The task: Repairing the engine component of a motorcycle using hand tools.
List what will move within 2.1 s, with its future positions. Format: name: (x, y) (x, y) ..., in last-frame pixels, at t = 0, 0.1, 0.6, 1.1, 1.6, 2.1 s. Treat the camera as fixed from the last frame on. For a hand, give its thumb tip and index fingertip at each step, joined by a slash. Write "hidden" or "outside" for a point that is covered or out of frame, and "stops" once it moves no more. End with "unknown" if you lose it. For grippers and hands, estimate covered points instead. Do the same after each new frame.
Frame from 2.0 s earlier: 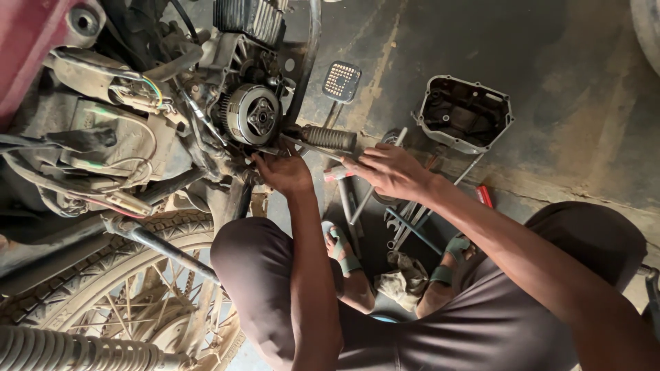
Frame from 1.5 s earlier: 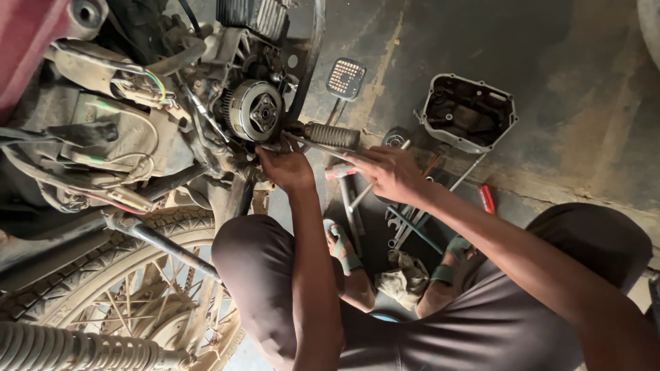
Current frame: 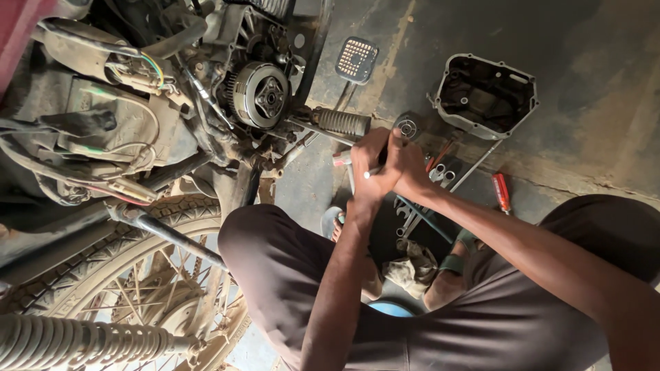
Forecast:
metal T-handle socket wrench: (340, 137) (340, 137) (343, 135) (345, 134) (352, 136) (375, 175)
left hand: (395, 132)/(395, 141) (397, 131)/(394, 140) (406, 124)/(400, 134) (411, 125)/(405, 122) (419, 127)/(412, 126) (367, 171)/(352, 147)
right hand: (372, 163)/(383, 154) (372, 160)/(381, 151) (372, 157)/(381, 139) (372, 148)/(388, 130) (372, 143)/(380, 132) (387, 184)/(384, 180)

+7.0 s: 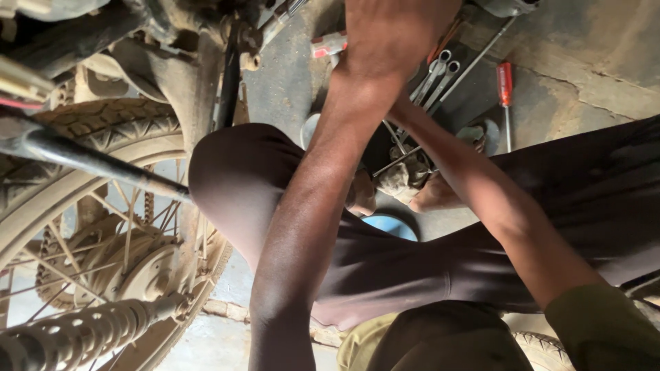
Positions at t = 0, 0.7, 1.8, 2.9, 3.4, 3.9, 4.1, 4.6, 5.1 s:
left hand: outside/(414, 5) (295, 68)/(289, 80) (410, 12)/(396, 37) unknown
right hand: (363, 81)/(375, 55) (350, 85)/(344, 74) (342, 91)/(348, 79) (448, 30)/(441, 44) unknown

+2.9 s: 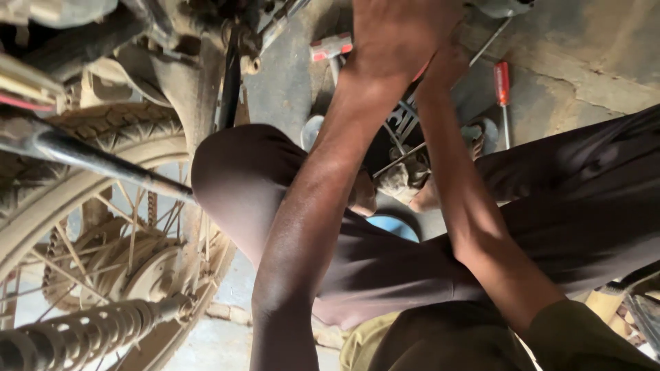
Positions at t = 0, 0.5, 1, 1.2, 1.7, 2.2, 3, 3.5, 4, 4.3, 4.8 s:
red-handled screwdriver: (504, 104) (504, 104) (504, 104) (504, 104) (496, 96) (503, 91) outside outside outside outside outside
round grey metal rotor: hidden hidden hidden outside outside outside outside (409, 14) (425, 23) (430, 32) (408, 21)

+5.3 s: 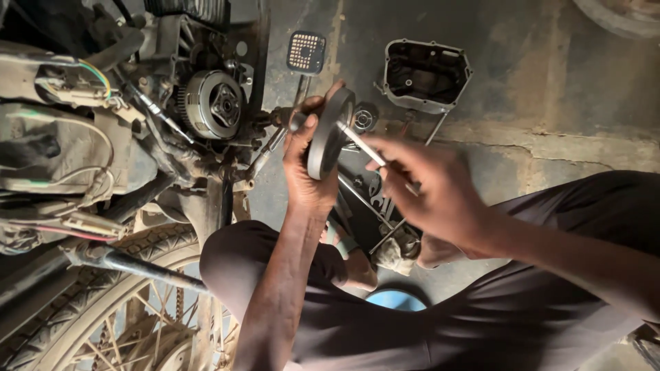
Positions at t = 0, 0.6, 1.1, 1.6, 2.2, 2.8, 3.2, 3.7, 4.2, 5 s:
red-handled screwdriver: (415, 192) (424, 207) (418, 200) (424, 206) (445, 205) (465, 218) (490, 203) (460, 219) (459, 222) (466, 222)
round grey metal rotor: (330, 134) (338, 131) (343, 136) (336, 133) (355, 141) (359, 158) (353, 159) (355, 149) (360, 148) (373, 156)
left hand: (314, 123)/(321, 101) (323, 119)/(332, 100) (310, 126)/(330, 115) (320, 121)/(329, 105) (342, 130)/(344, 114) (344, 140)/(357, 127) (340, 143)/(359, 128) (331, 136)/(358, 123) (342, 135)/(357, 128) (364, 142)/(370, 128)
right hand: (381, 172)/(365, 138) (380, 160)/(364, 141) (372, 170)/(353, 142) (376, 159)/(360, 142) (382, 170)/(365, 157) (393, 186)/(368, 172) (387, 177)/(371, 178) (376, 182)/(362, 173) (378, 188)/(362, 177) (388, 184)/(393, 181)

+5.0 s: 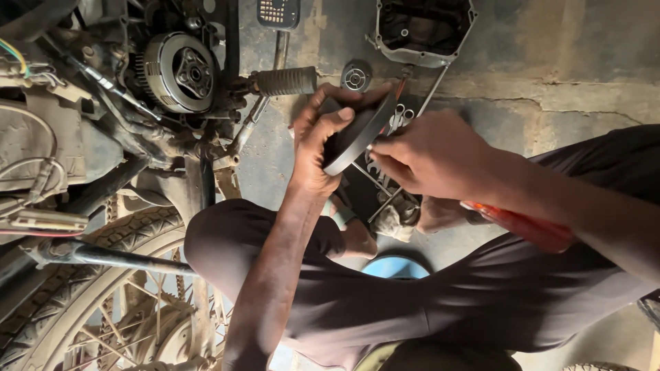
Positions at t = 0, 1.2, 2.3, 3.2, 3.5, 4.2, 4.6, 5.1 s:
red-handled screwdriver: (464, 202) (439, 202) (459, 187) (451, 182) (455, 185) (465, 177) (448, 178) (454, 224)
round grey metal rotor: (359, 134) (340, 116) (342, 117) (359, 120) (359, 120) (363, 117) (353, 116) (352, 125)
left hand: (348, 118)/(355, 102) (324, 102)/(332, 85) (308, 108)/(332, 95) (324, 105)/(347, 95) (326, 107)/(348, 97) (342, 105)/(344, 87) (333, 105)/(338, 90) (330, 109)/(338, 99)
right hand: (378, 163)/(383, 160) (358, 138)/(343, 144) (381, 119)/(378, 96) (373, 129)/(383, 124) (372, 131)/(384, 130) (380, 116)/(381, 134) (368, 123)/(368, 140) (367, 173)/(365, 153)

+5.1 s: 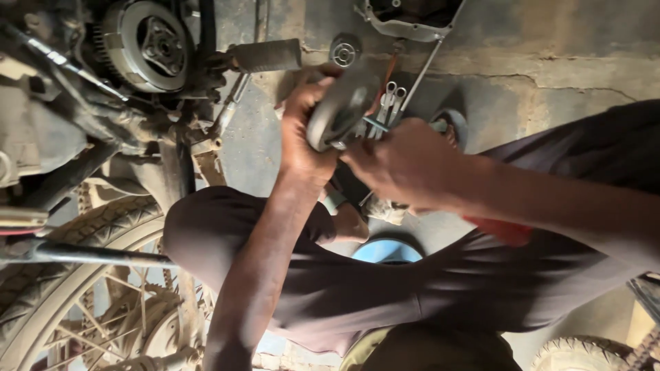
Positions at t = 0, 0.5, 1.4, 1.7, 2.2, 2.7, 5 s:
red-handled screwdriver: (454, 209) (450, 201) (496, 175) (455, 205) (430, 204) (435, 205) hidden
round grey metal rotor: (343, 107) (352, 117) (325, 105) (339, 106) (337, 108) (337, 107) hidden
left hand: (319, 91)/(327, 80) (336, 94)/(343, 79) (296, 88)/(313, 73) (305, 93)/(318, 69) (306, 89)/(313, 73) (313, 86)/(325, 75) (514, 120)/(523, 103)
right hand: (361, 159)/(358, 137) (357, 163)/(364, 160) (379, 103)/(365, 118) (346, 141)/(349, 161) (344, 134)/(346, 148) (342, 153)/(346, 148) unknown

